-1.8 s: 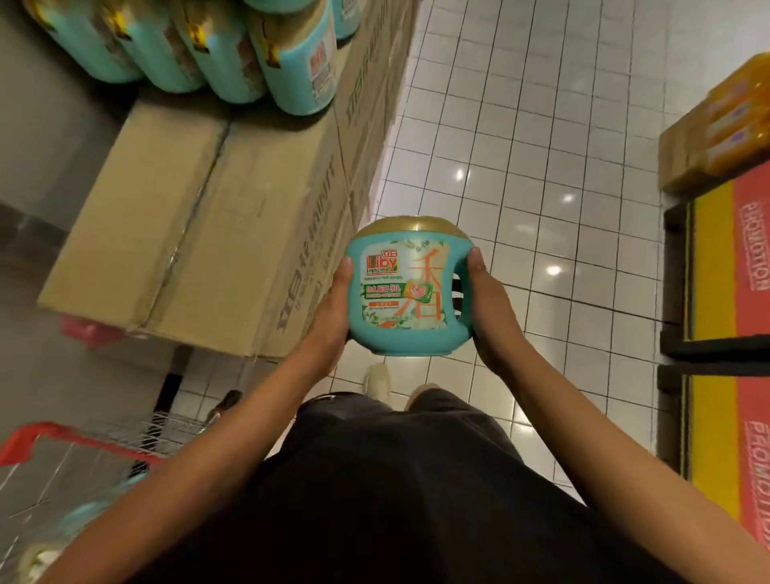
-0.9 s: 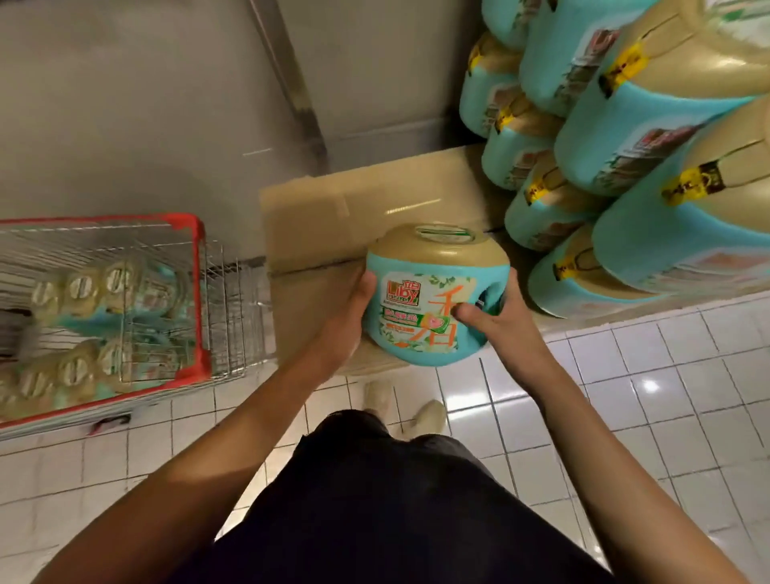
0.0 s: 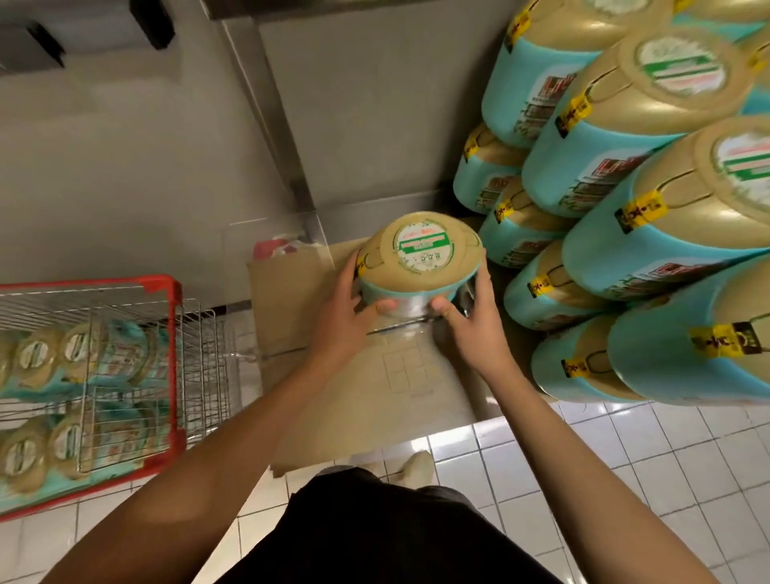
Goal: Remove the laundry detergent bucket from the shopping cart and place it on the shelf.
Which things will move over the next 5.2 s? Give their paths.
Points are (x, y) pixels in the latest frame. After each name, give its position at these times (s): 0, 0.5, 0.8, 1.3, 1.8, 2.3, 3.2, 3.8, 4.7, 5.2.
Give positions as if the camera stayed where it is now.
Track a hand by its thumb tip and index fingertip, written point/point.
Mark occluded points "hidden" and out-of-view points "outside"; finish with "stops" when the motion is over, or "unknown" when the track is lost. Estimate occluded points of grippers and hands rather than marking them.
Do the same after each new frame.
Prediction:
teal detergent bucket with gold lid: (420, 265) (411, 193) (410, 187) stops
teal detergent bucket with gold lid: (6, 361) (6, 361) (6, 361) (6, 361) (6, 361) (6, 361) (6, 361) (6, 361) (0, 363) outside
left hand: (396, 305)/(367, 251) (388, 221)/(363, 174) (388, 218)/(363, 172) (389, 210)/(363, 170) (320, 333)/(319, 316) outside outside outside (21, 404)/(15, 397) outside
right hand: (432, 298)/(477, 251) (419, 217)/(461, 184) (419, 207)/(457, 181) (427, 206)/(455, 184) (430, 322)/(446, 294) outside/(305, 574) outside outside outside outside

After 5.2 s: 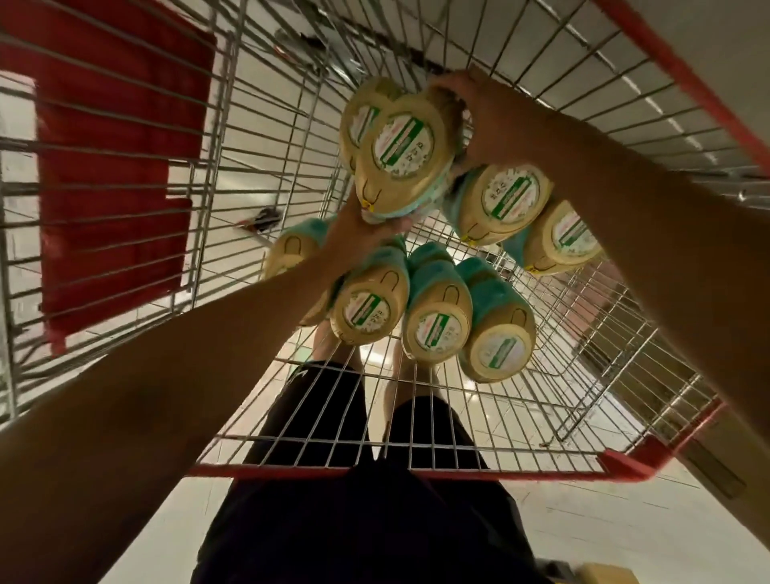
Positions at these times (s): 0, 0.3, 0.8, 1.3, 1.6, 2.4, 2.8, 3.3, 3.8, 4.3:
teal detergent bucket with gold lid: (405, 154) (393, 197) (467, 347) outside outside outside outside outside outside outside
left hand: (415, 223)/(387, 190) (364, 216)/(376, 208) (386, 272)/(447, 289) outside outside outside outside outside outside outside
right hand: (457, 184)/(438, 89) (436, 109)/(432, 113) (600, 351)/(517, 316) outside outside outside outside outside outside outside

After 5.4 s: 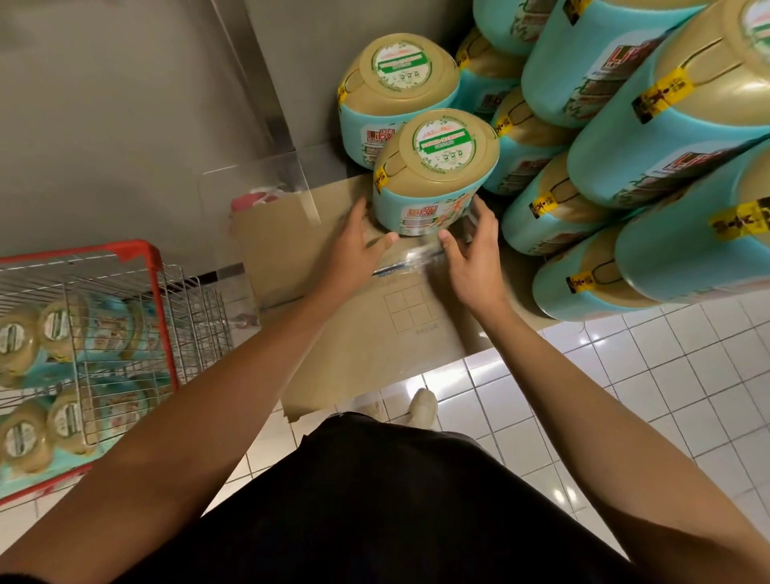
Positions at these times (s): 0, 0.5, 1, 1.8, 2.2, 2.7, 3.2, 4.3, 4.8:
teal detergent bucket with gold lid: (18, 347) (18, 347) (18, 347) (18, 347) (18, 347) (18, 347) (18, 347) outside outside
left hand: (396, 238)/(366, 200) (349, 346)/(348, 331) outside outside outside outside outside (11, 383)/outside outside
right hand: (440, 231)/(468, 199) (436, 326)/(440, 297) (409, 486)/(395, 476) outside outside outside outside (22, 344)/outside outside

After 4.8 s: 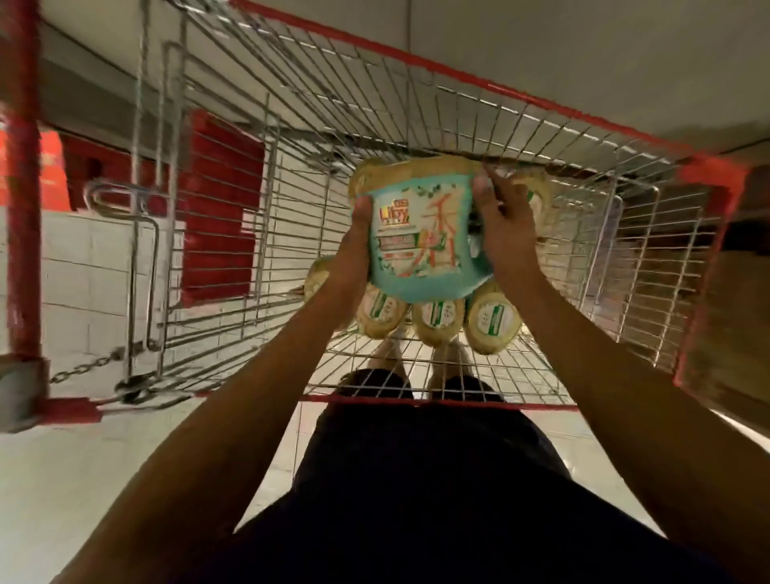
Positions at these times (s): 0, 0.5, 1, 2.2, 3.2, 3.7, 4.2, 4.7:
teal detergent bucket with gold lid: (422, 229) (507, 305) (687, 447) outside outside outside stops
left hand: (373, 197)/(409, 216) (483, 247)/(518, 285) outside outside outside outside outside (527, 451)/(536, 449)
right hand: (476, 181)/(476, 174) (637, 322)/(568, 307) outside outside outside outside outside (669, 394)/(653, 396)

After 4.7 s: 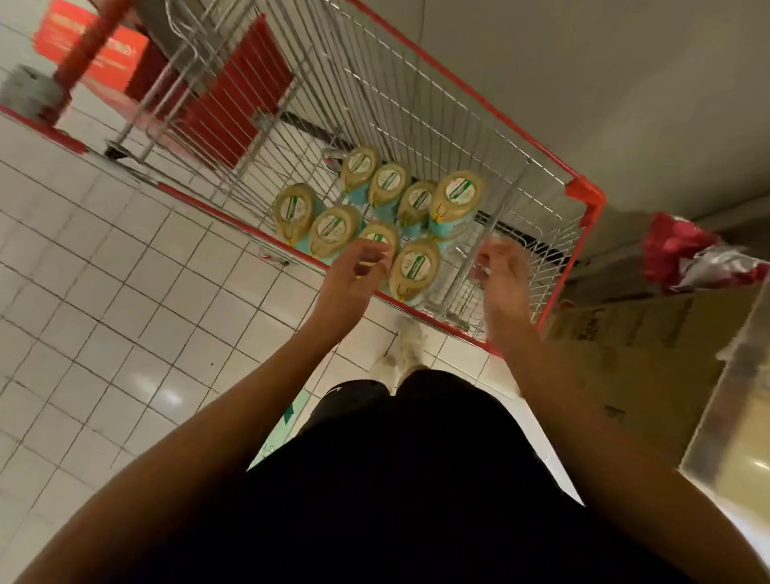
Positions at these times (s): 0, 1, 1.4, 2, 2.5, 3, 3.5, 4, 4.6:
teal detergent bucket with gold lid: (456, 201) (456, 203) (453, 211) (432, 186) (495, 255) (559, 381) (596, 517) (713, 556) outside
left hand: (385, 262)/(390, 253) (416, 212)/(420, 211) (434, 207)/(435, 215) (398, 150)/(414, 181) (488, 143)/(507, 186) (654, 292)/(630, 351) outside outside outside
right hand: (491, 246)/(482, 251) (477, 169)/(483, 173) (468, 168)/(469, 175) (483, 130)/(472, 139) (586, 226)/(526, 235) (700, 475)/(626, 415) outside outside outside

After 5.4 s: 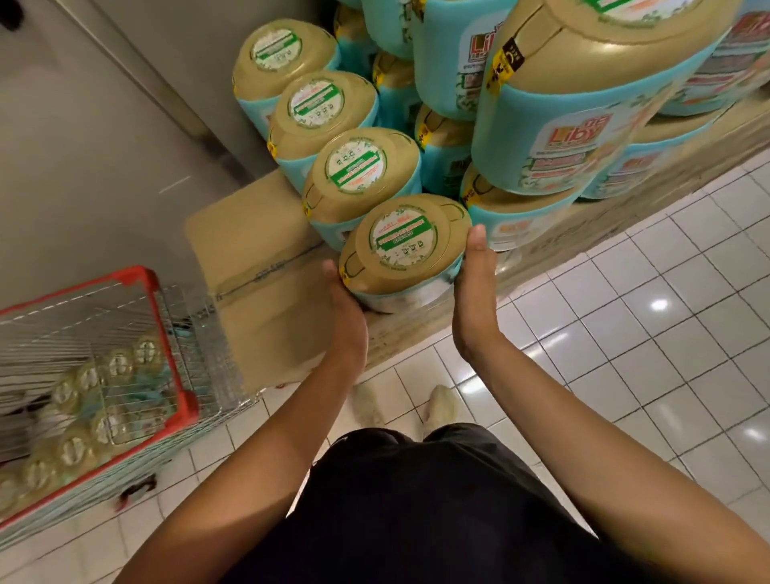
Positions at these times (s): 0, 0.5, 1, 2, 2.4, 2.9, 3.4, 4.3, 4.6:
teal detergent bucket with gold lid: (404, 250) (449, 228) (449, 228) hidden hidden hidden hidden hidden hidden
teal detergent bucket with gold lid: (69, 394) (69, 394) (69, 394) (69, 394) (69, 394) (69, 394) (66, 391) (32, 402) outside
left hand: (329, 260)/(352, 252) (236, 371)/(269, 367) outside outside outside outside (61, 425)/(58, 427) (30, 425)/(25, 427) outside
right hand: (477, 225)/(453, 234) (363, 356)/(356, 362) (142, 510)/(135, 525) outside outside outside (57, 380)/(48, 374) (28, 398)/(3, 386) outside

